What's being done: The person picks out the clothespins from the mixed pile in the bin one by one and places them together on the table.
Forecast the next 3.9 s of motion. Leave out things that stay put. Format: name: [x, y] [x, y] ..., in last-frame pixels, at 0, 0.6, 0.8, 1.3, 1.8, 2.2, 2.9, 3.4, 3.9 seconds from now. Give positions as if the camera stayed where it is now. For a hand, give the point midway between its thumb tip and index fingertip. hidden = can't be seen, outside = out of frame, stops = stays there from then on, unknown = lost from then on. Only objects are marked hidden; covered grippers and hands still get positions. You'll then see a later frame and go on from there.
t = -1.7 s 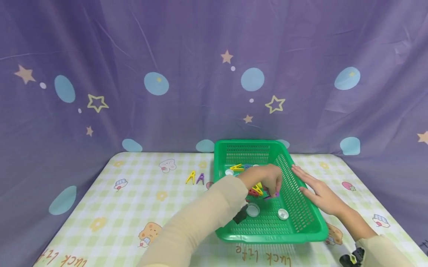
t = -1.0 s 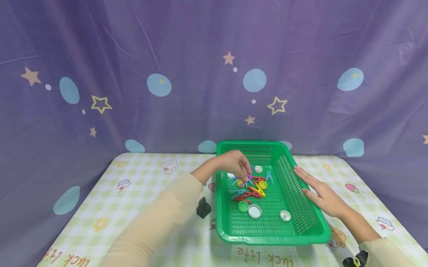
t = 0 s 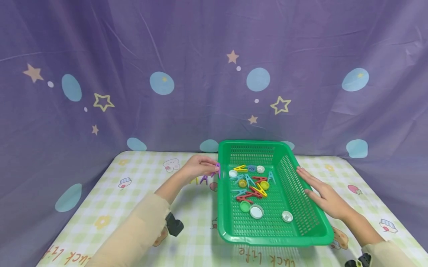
purple clothespin: [217, 170] [210, 181] [209, 185] [205, 190] stops
left hand: [214, 167] [205, 178] [203, 182] [199, 187] [199, 186] [198, 187] [199, 174] [217, 157] [244, 156]

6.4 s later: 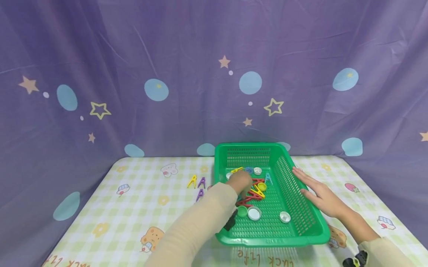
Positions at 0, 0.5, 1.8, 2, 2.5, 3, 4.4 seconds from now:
light blue clothespin: hidden [242, 189] [202, 178] [196, 181] [189, 194] stops
left hand: [237, 193] [240, 187] [198, 172] [192, 178] [184, 190] [184, 191] [196, 164]

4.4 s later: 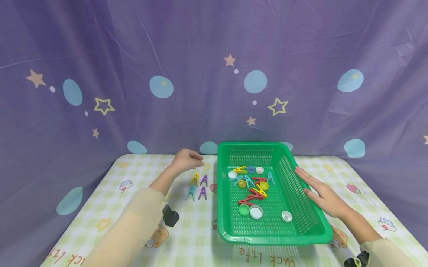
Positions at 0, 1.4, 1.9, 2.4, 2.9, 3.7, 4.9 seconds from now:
yellow clothespin: [259, 192] [259, 192] [262, 194] [262, 194] [261, 195] [258, 184] [200, 165]
left hand: [199, 162] [264, 184] [257, 192] [254, 192] [254, 193] [256, 184] [195, 163]

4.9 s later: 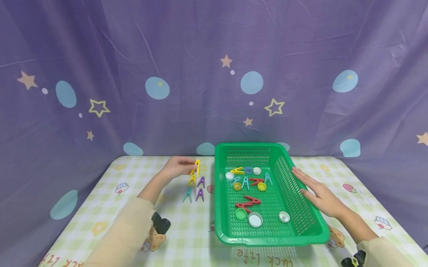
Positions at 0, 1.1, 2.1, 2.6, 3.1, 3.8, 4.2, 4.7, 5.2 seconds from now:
yellow clothespin: [197, 167] [181, 179] stops
red clothespin: [252, 200] [252, 200] [252, 200] [252, 200] [252, 200] [254, 201] [253, 204] [258, 190] [250, 185]
left hand: [192, 164] [176, 177] [182, 162] [224, 150] [259, 167] [251, 199] [252, 200] [254, 191] [247, 184]

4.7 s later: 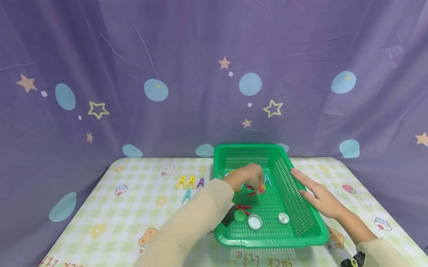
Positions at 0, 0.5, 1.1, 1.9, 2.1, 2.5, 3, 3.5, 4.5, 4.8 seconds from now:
red clothespin: [256, 191] [248, 187] [226, 179] [184, 187] [179, 191] [176, 195] stops
left hand: [253, 192] [245, 186] [224, 178] [182, 185] [176, 188] [173, 193] [172, 192] [175, 178] [236, 157] [240, 161]

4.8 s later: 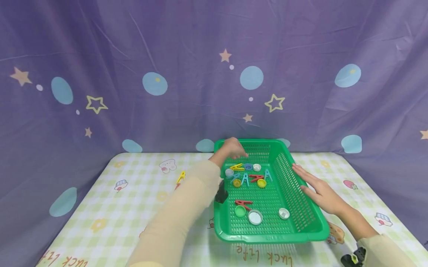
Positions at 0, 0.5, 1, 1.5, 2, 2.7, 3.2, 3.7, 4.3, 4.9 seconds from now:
light blue clothespin: [235, 177] [235, 177] [236, 177] [236, 177] [237, 177] [231, 169] [209, 169] [185, 171] [172, 178] [171, 178]
left hand: [241, 156] [236, 165] [232, 172] [233, 174] [237, 171] [229, 165] [207, 165] [182, 165] [167, 172] [167, 172]

